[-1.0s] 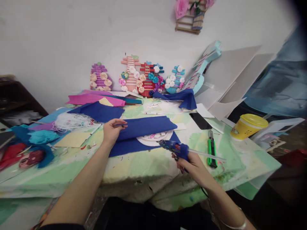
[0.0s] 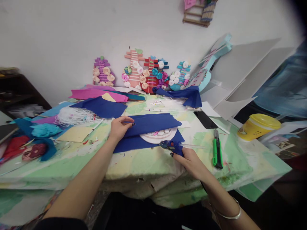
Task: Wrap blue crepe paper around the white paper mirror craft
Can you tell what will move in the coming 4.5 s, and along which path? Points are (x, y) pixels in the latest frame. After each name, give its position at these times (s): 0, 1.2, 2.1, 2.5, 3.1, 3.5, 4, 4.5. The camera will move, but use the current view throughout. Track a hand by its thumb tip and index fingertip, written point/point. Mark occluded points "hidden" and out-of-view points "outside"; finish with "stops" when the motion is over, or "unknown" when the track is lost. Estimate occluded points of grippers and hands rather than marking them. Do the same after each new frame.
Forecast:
blue hot glue gun: (175, 148) (186, 145) (174, 147) (186, 141) (190, 136) (182, 144) (171, 144) (156, 144)
left hand: (134, 124)/(133, 121) (149, 139)/(150, 139) (145, 137)/(150, 140) (145, 137)/(150, 140) (144, 137)/(150, 140) (145, 137)/(150, 140) (144, 138)/(150, 139) (139, 135)/(143, 136)
right hand: (174, 153)/(179, 158) (184, 151)/(192, 159) (174, 152)/(177, 158) (186, 148)/(193, 155) (188, 141)/(195, 149) (183, 150)/(188, 157) (172, 151)/(174, 155) (157, 149)/(155, 151)

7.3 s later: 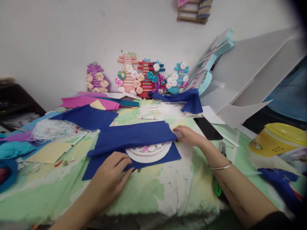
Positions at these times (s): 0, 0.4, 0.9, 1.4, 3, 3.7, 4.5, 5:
left hand: (132, 165)/(132, 162) (141, 192)/(134, 167) (140, 191)/(134, 169) (177, 192)/(164, 162) (140, 169)/(140, 171) (132, 165)/(133, 166) (143, 171)/(135, 167) (146, 161)/(143, 160)
right hand: (179, 139)/(172, 131) (180, 138)/(172, 133) (180, 136)/(172, 132) (178, 138)/(171, 132) (178, 137)/(171, 133) (175, 162)/(173, 163) (172, 154)/(170, 158) (170, 153)/(169, 156)

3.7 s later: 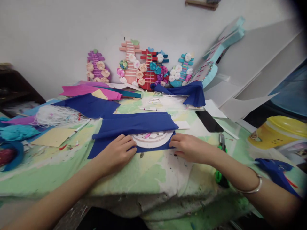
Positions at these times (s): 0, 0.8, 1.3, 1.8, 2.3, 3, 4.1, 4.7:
left hand: (135, 150)/(135, 152) (145, 156)/(138, 153) (148, 147)/(145, 146) (146, 146)/(141, 147) (151, 147)/(146, 145) (148, 144)/(145, 146) (138, 138)/(144, 140) (139, 141)/(147, 143)
right hand: (177, 149)/(174, 151) (173, 142)/(172, 146) (172, 142)/(170, 144) (165, 146)/(168, 146) (165, 143)/(167, 146) (159, 143)/(161, 147) (162, 144)/(160, 148) (165, 147)/(160, 148)

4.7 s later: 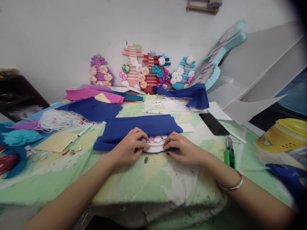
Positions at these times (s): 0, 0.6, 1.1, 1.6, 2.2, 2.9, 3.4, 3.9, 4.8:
blue hot glue gun: (287, 174) (287, 174) (287, 174) (287, 174) (288, 176) (289, 177) (292, 183) (298, 194) (178, 173)
folded blue crepe paper sheet: (140, 127) (140, 127) (139, 128) (138, 128) (140, 136) stops
white paper mirror craft: (155, 141) (155, 141) (155, 141) (145, 142) (151, 153) (148, 155) stops
left hand: (143, 146)/(152, 148) (148, 150)/(148, 153) (147, 150)/(147, 154) (170, 151)/(167, 148) (159, 170)/(154, 173) (166, 179)/(170, 176) (165, 183)/(169, 176) (164, 184)/(168, 177) (164, 192)/(168, 183)
right hand: (170, 152)/(165, 153) (175, 147)/(173, 151) (173, 144)/(172, 149) (172, 143)/(170, 147) (249, 157)/(244, 149) (283, 184)/(294, 184) unknown

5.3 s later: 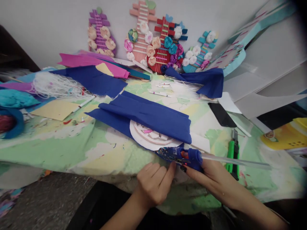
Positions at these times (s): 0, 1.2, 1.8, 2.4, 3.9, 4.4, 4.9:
blue hot glue gun: (185, 157) (211, 157) (218, 152) (194, 157) (215, 166) (262, 197) (280, 191)
left hand: (170, 172)/(175, 163) (168, 169)/(175, 163) (169, 169)/(176, 163) (168, 170)/(176, 162) (169, 169)/(176, 163) (171, 160)/(174, 159) (167, 148)/(170, 148)
right hand: (184, 164)/(183, 165) (209, 164)/(219, 178) (214, 160)/(228, 177) (195, 167)/(194, 170) (213, 176)/(212, 177) (257, 205)/(257, 192) (273, 203)/(280, 201)

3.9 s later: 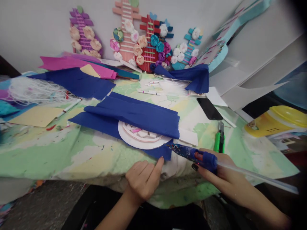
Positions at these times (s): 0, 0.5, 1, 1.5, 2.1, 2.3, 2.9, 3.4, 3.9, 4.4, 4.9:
blue hot glue gun: (199, 157) (240, 181) (259, 174) (256, 166) (252, 159) (253, 158) (255, 159) stops
left hand: (158, 164)/(163, 158) (158, 155)/(161, 155) (154, 145)/(157, 144) (152, 139)/(155, 140) (152, 140)/(154, 142) (151, 139)/(154, 142) (152, 139)/(154, 141) (160, 142)/(156, 137) (153, 138)/(155, 134) (154, 138)/(158, 138) (148, 153)/(146, 151)
right hand: (197, 167)/(197, 168) (236, 189)/(236, 177) (253, 186)/(259, 183) (251, 176)/(259, 173) (249, 168)/(255, 164) (252, 167)/(260, 159) (166, 141)/(165, 136) (165, 136)/(166, 138) (163, 136)/(161, 136) (161, 138)/(158, 140) (161, 136)/(156, 140)

